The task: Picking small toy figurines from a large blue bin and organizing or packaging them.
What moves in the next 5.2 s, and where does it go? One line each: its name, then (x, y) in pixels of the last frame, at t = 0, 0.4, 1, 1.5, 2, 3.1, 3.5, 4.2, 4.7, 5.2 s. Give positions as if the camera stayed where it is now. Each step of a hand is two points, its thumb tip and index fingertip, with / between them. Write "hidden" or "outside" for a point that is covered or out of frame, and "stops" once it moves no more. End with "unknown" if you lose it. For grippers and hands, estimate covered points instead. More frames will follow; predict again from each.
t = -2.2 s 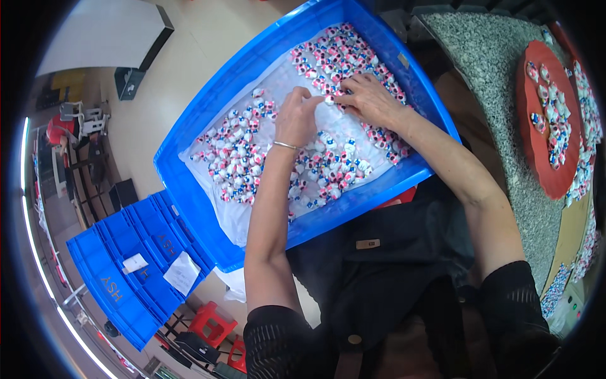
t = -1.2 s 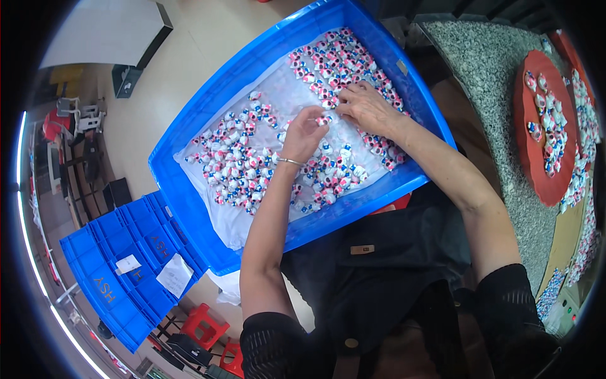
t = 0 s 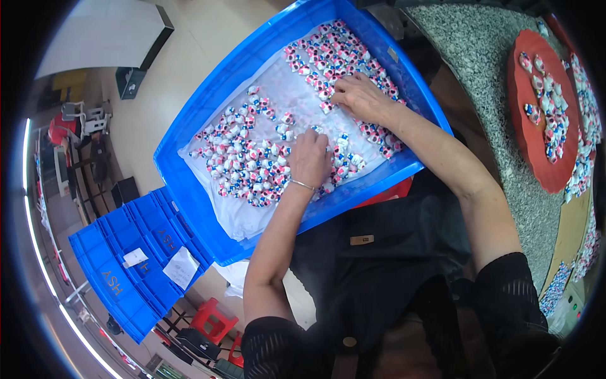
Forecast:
white, pink and blue toy figurine: (316, 131) (315, 126) (325, 113) (324, 107) (324, 107) hidden hidden hidden hidden hidden
white, pink and blue toy figurine: hidden hidden (342, 142) (342, 135) (342, 123) hidden hidden hidden hidden hidden
left hand: (329, 152)/(324, 145) (329, 129)/(326, 124) (339, 129)/(328, 113) (342, 139)/(344, 131) (346, 125)/(338, 121) (350, 139)/(346, 130) (331, 126)/(328, 118) (327, 110)/(328, 104) (340, 153)/(346, 146) (351, 161)/(356, 154)
right hand: (345, 104)/(337, 102) (342, 105)/(336, 103) (342, 106)/(335, 103) (343, 105)/(333, 102) (343, 106)/(334, 103) (341, 106)/(332, 103) (345, 106)/(334, 103) (338, 116)/(337, 103) stops

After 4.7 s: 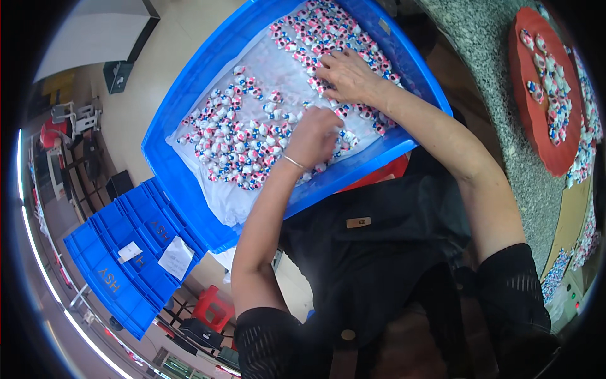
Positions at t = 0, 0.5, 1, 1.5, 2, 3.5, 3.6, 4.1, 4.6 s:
white, pink and blue toy figurine: hidden hidden hidden hidden hidden (350, 146) (351, 144) (351, 145) (362, 144)
left hand: (331, 132)/(337, 124) (343, 140)/(348, 132) (353, 134)/(355, 124) (314, 128)/(317, 120) (340, 134)/(343, 124) (339, 152)/(350, 143) (338, 153)/(350, 144) (346, 152)/(353, 142) (359, 150)/(363, 140)

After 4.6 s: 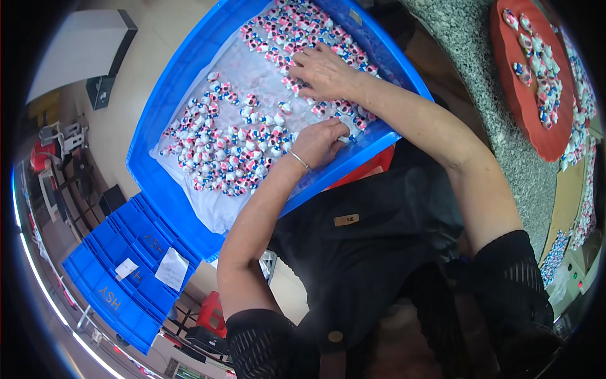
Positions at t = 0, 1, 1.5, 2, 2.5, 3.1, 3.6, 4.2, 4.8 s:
white, pink and blue toy figurine: hidden hidden hidden hidden hidden hidden (264, 84) (240, 45) (245, 47)
left hand: (342, 145)/(345, 135) (342, 136)/(343, 132) (341, 138)/(346, 124) (341, 140)/(350, 130) (342, 141)/(346, 135) (321, 148)/(334, 141) (270, 91)/(269, 79) (243, 49)/(239, 43) (259, 97)/(256, 92)
right hand: (304, 92)/(296, 74) (303, 92)/(295, 74) (303, 92)/(295, 74) (302, 93)/(294, 76) (303, 94)/(293, 75) (304, 91)/(294, 73) (310, 95)/(303, 78) (311, 94)/(304, 78) (301, 77)/(298, 67)

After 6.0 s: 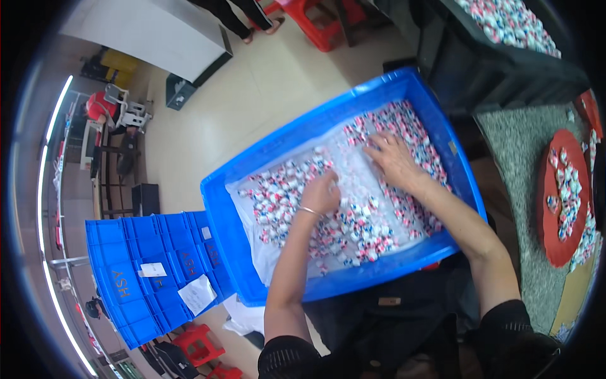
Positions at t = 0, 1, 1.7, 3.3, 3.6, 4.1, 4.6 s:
white, pink and blue toy figurine: hidden (372, 201) (360, 152) hidden hidden hidden hidden
white, pink and blue toy figurine: hidden hidden hidden (363, 214) (366, 179) hidden hidden
left hand: (338, 188)/(333, 183) (375, 205)/(368, 197) (358, 159)/(361, 154) (357, 216)/(363, 212) (363, 184)/(364, 175) (336, 183)/(333, 179) (353, 200)/(351, 187)
right hand: (373, 160)/(363, 145) (382, 157)/(374, 141) (379, 167)/(374, 156) (383, 180)/(375, 169) (386, 194)/(380, 188) (390, 190)/(385, 185) (391, 193)/(385, 188)

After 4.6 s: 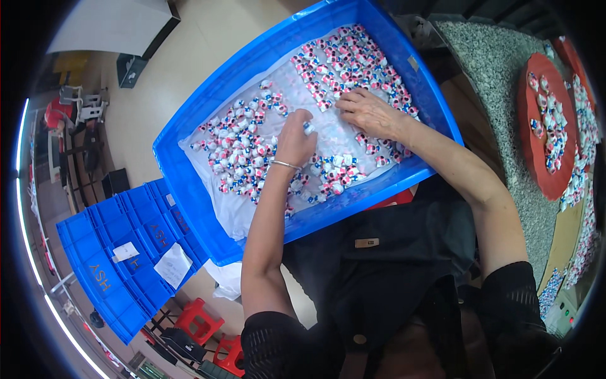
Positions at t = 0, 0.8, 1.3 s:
white, pink and blue toy figurine: (308, 127) (333, 113) (328, 113)
left hand: (314, 135)/(310, 122) (330, 123)/(332, 110) (311, 172)/(318, 163)

